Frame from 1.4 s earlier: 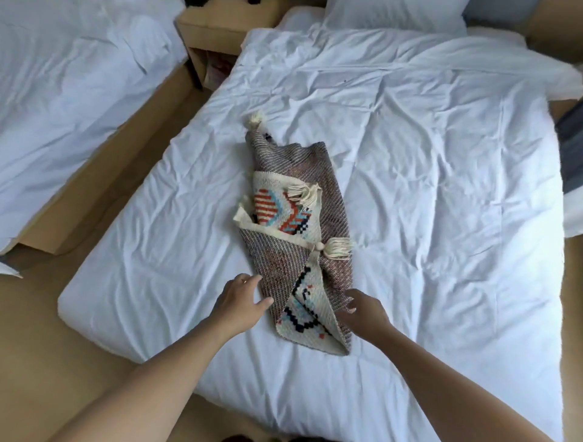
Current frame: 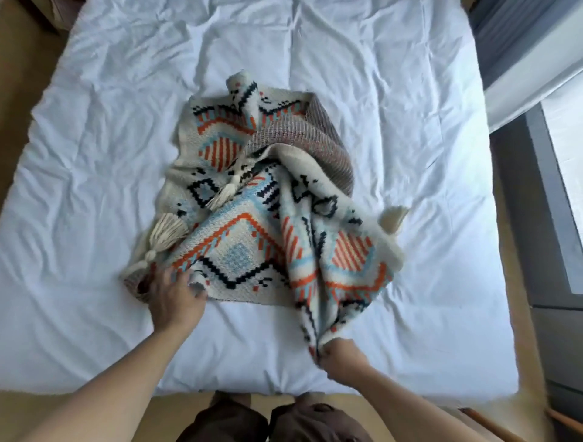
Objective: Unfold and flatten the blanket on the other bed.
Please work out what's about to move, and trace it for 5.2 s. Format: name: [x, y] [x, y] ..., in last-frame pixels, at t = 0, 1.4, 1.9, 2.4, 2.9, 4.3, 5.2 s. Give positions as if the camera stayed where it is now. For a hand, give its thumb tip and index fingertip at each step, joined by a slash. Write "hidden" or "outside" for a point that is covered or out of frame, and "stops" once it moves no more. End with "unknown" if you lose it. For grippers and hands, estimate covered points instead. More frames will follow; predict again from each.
patterned knit blanket with tassels: [269, 210] [300, 217] [330, 218] [329, 217] [352, 207] [272, 227] [190, 214]
left hand: [203, 296]/[189, 277] [301, 300]/[294, 289] [374, 285]/[362, 263] [319, 249]/[323, 230] [369, 259]/[364, 240] [109, 313]/[106, 329] [104, 246]/[107, 250]
right hand: [314, 349]/[333, 365] [408, 313]/[413, 309] [496, 339]/[512, 343] [395, 194]/[388, 192] [456, 261]/[461, 282] [165, 306]/[183, 297] [31, 351]/[50, 347]

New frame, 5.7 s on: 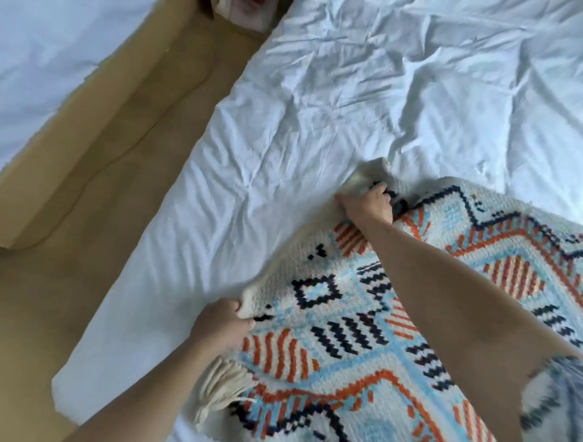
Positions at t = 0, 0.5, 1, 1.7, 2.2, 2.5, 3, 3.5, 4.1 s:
patterned knit blanket with tassels: [437, 319] [413, 268] [457, 326] [451, 347] [563, 406] outside outside outside outside
left hand: [248, 323]/[241, 317] [267, 237]/[268, 243] [240, 371]/[234, 356] [202, 407]/[207, 401] outside outside outside outside outside
right hand: [341, 195]/[381, 187] [320, 142]/[329, 118] [291, 412]/[309, 413] [265, 364]/[279, 357] [422, 250]/[419, 253] outside outside outside outside

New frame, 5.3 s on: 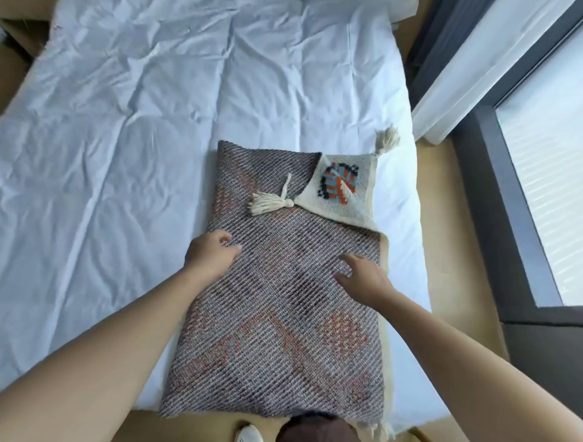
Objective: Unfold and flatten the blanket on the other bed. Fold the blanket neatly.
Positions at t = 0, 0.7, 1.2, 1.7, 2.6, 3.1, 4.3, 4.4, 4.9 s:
patterned knit blanket with tassels: [287, 278] [293, 245] [293, 238] [290, 263] [279, 254] [296, 201] [266, 329] [272, 335] [327, 304]
left hand: [240, 243]/[231, 237] [253, 192]/[239, 182] [219, 164]/[214, 168] [225, 256]/[217, 259] [160, 243]/[160, 246] [225, 144]/[223, 145] [175, 396]/[173, 369] [199, 387]/[201, 354] [295, 350]/[295, 341]
right hand: [333, 272]/[339, 253] [363, 170]/[369, 164] [381, 152]/[386, 153] [354, 287]/[357, 301] [413, 271]/[412, 272] [394, 126]/[395, 141] [300, 362]/[337, 341] [231, 337]/[275, 308] [347, 270]/[355, 247]

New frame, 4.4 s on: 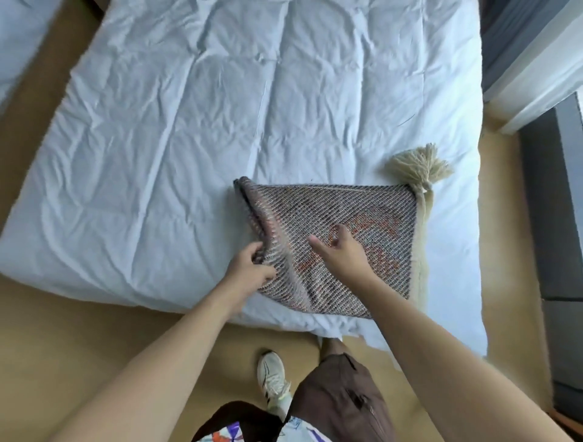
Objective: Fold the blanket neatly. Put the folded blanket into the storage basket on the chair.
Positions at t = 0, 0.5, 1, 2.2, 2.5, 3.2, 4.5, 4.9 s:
patterned knit blanket with tassels: [335, 248] [388, 228] [387, 248] [332, 199] [326, 208] [350, 188] hidden hidden
left hand: [275, 276]/[274, 253] [360, 256]/[358, 252] [398, 212]/[387, 186] [330, 200]/[316, 178] [327, 213]/[312, 193] [317, 164]/[308, 156] unknown
right hand: [304, 238]/[338, 227] [412, 194]/[421, 176] [419, 307]/[420, 335] [343, 201]/[354, 180] [337, 214]/[344, 192] [403, 180]/[403, 186] unknown

